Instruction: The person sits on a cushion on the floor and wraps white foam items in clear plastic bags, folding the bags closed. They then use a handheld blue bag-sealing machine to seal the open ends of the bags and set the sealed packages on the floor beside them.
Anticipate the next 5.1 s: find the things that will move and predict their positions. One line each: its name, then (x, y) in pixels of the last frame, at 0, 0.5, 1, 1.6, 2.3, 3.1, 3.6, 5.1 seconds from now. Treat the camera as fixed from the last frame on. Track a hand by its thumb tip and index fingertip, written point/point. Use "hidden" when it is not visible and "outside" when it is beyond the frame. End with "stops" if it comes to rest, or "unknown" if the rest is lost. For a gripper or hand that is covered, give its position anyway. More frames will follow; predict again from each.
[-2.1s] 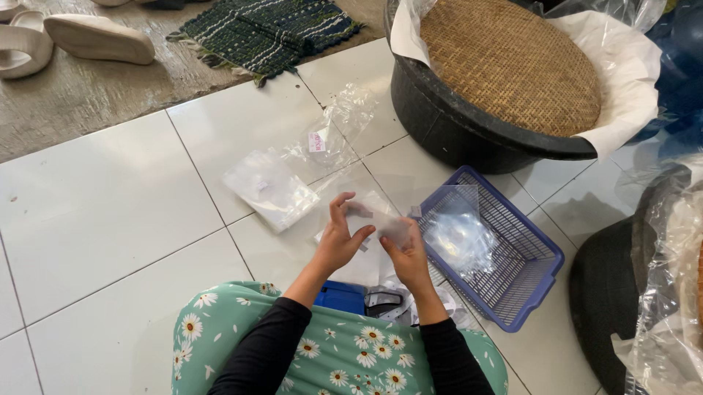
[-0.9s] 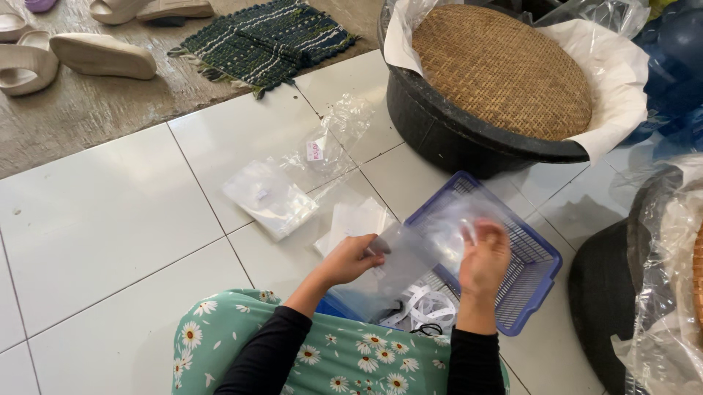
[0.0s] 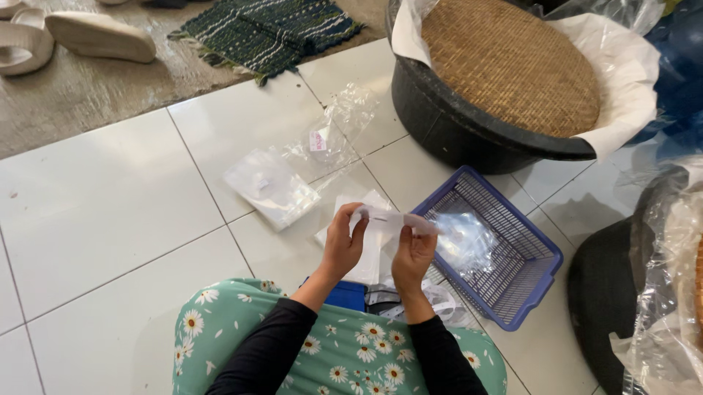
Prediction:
clear plastic bag with label: hidden hidden hidden hidden (464, 239) (469, 237) (386, 218) hidden
left hand: (364, 219)/(360, 208) (355, 222)/(352, 207) (338, 234)/(332, 219) (333, 243)/(322, 233) (337, 242)/(334, 217) (357, 232)/(346, 207) (372, 234)/(374, 221) (330, 251)/(329, 228)
right hand: (403, 229)/(409, 221) (381, 222)/(386, 214) (442, 218)/(457, 212) (474, 253)/(483, 254) (428, 224)/(435, 220) (495, 242)/(506, 238) (420, 232)/(420, 224) (458, 243)/(487, 220)

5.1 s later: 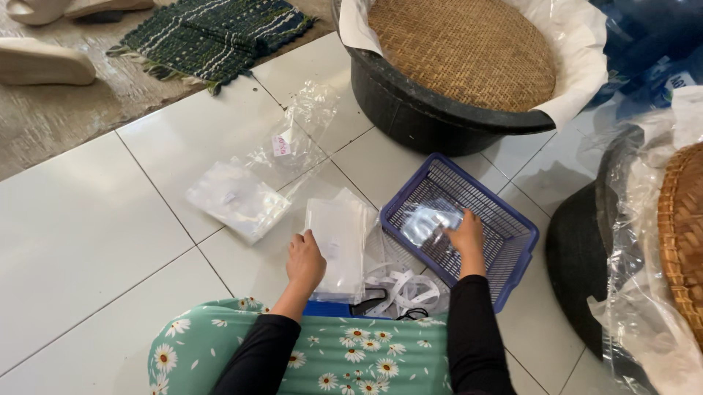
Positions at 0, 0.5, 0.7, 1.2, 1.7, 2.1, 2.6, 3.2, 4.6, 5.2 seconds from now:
stack of labelled clear plastic bags: (336, 248) (336, 248) (336, 248) (336, 248) (336, 248) (336, 248) (335, 244) (339, 209) (345, 195) (340, 232)
loose clear plastic bags: (431, 223) (431, 221) (435, 222) (444, 226) (451, 240) (415, 221) hidden hidden hidden hidden
left hand: (313, 254)/(309, 231) (322, 248)/(298, 228) (324, 249)/(302, 226) (324, 250)/(304, 227) (323, 243)/(302, 221) (305, 212)/(298, 219) (335, 229)/(310, 238) (340, 234)/(328, 221) (344, 226)/(321, 208) (341, 249)/(316, 237)
right hand: (438, 227)/(464, 201) (430, 247)/(426, 195) (439, 244)/(406, 202) (438, 252)/(434, 205) (436, 241)/(456, 228) (439, 212)/(436, 211) (344, 231)/(367, 229) (350, 229)/(362, 215) (351, 225)/(360, 206) (349, 230)/(369, 208)

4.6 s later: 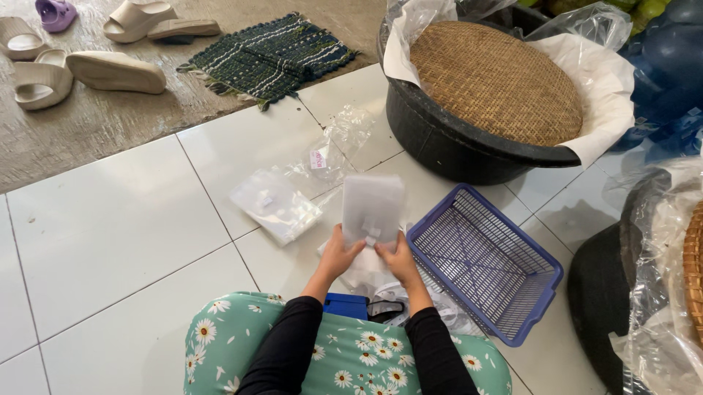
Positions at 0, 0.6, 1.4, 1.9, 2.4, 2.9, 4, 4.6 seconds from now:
stack of labelled clear plastic bags: (371, 211) (362, 248) stops
few clear plastic bags with labels: hidden hidden hidden hidden hidden (406, 207) (449, 223) (455, 223)
left hand: (367, 241)/(346, 223) (361, 264)/(338, 251) (381, 198)/(365, 212) (370, 222)/(370, 207) (361, 210)/(360, 208) (375, 184)/(376, 183) (355, 191)/(352, 178) (422, 249)/(413, 243)
right hand: (373, 241)/(383, 225) (371, 247)/(391, 228) (368, 323)/(366, 323) (369, 313)/(370, 312) (369, 302)/(372, 297) (405, 250)/(403, 245) (446, 246)/(442, 236) (452, 245)/(449, 235)

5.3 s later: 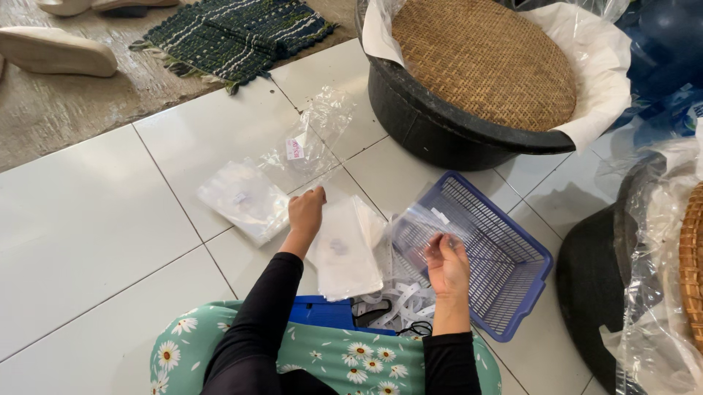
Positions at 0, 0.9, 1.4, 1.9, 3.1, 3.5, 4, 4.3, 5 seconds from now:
stack of labelled clear plastic bags: (346, 250) (346, 250) (346, 250) (346, 250) (354, 242) (377, 247) (367, 246) (367, 223) (366, 240)
few clear plastic bags with labels: (431, 228) (425, 225) (388, 235) (357, 227) hidden hidden hidden hidden hidden
left hand: (322, 197)/(322, 197) (325, 188)/(327, 184) (374, 186)/(373, 181) (304, 204)/(298, 214) (355, 248)/(349, 236) (352, 238)/(344, 222) (345, 244)/(336, 220) (350, 241)/(334, 212) (351, 244)/(334, 216)
right hand: (445, 236)/(446, 235) (435, 236)/(435, 231) (407, 251)/(406, 235) (367, 233)/(371, 222) (367, 247)/(370, 242) (376, 234)/(389, 218) (367, 236)/(370, 220) (360, 239)/(376, 214) (358, 242)/(361, 226)

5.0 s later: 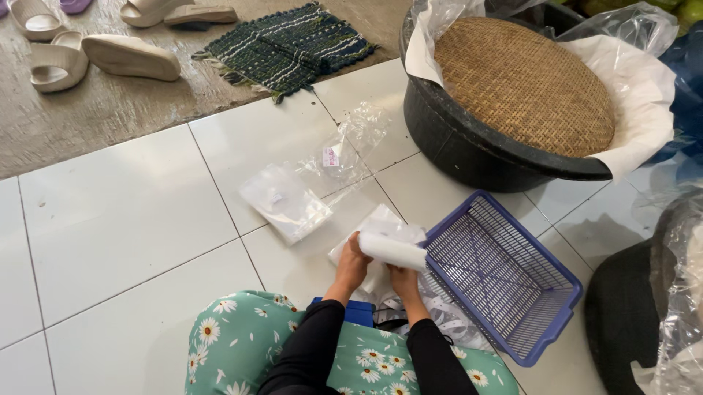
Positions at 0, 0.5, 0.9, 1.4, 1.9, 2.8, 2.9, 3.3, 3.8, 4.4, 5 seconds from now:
stack of labelled clear plastic bags: (391, 250) (378, 220) (284, 191) (209, 231) (204, 239) stops
wrapped pack of clear plastic bags: (373, 228) (373, 228) (373, 228) (373, 228) (373, 228) (381, 232) (384, 242) (363, 254) (385, 243) (391, 250) (372, 266)
left hand: (374, 254)/(361, 224) (374, 239)/(356, 229) (290, 190)/(274, 188) (226, 234)/(200, 247) (241, 207)/(194, 189) (334, 224)/(341, 243) (331, 220)/(348, 246) (340, 225)/(362, 228) (373, 255)/(372, 241) (386, 268)/(371, 230) (367, 243)/(366, 227)
right hand: (381, 252)/(386, 237) (387, 256)/(394, 227) (406, 252)/(403, 239) (359, 296)/(366, 273) (378, 262)/(383, 250) (390, 250)/(388, 245) (404, 248)/(404, 247) (368, 308)/(361, 300) (402, 265)/(415, 240) (401, 271)/(407, 247) (395, 284)/(380, 263)

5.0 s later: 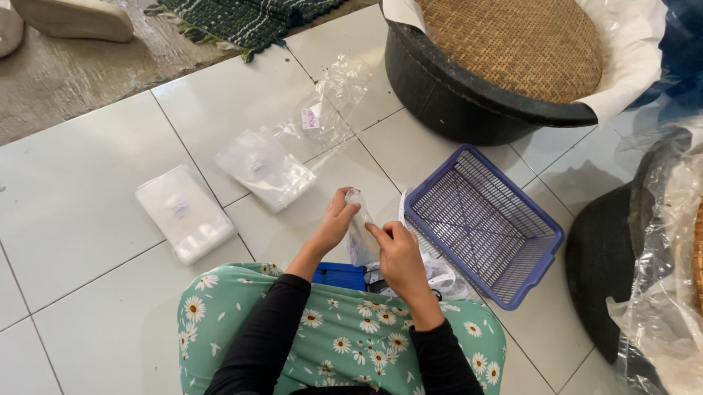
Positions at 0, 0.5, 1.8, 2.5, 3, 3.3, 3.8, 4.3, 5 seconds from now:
wrapped pack of clear plastic bags: (361, 228) (366, 239) (375, 220) (376, 220) (375, 216) (384, 217) (384, 217) (390, 212) (369, 212)
left hand: (355, 206)/(353, 190) (358, 220)/(351, 212) (370, 227)/(365, 225) (360, 234)/(366, 219) (360, 225)/(370, 207) (374, 231)/(379, 209) (367, 228)/(370, 209) (356, 222)/(358, 215) (361, 207)/(357, 211)
right hand: (384, 244)/(368, 225) (378, 235)/(381, 221) (379, 232)/(378, 228) (366, 238)/(372, 234) (372, 239)/(382, 233) (378, 233)/(380, 234) (371, 228)/(369, 233) (374, 238)/(371, 247) (375, 216)/(387, 205)

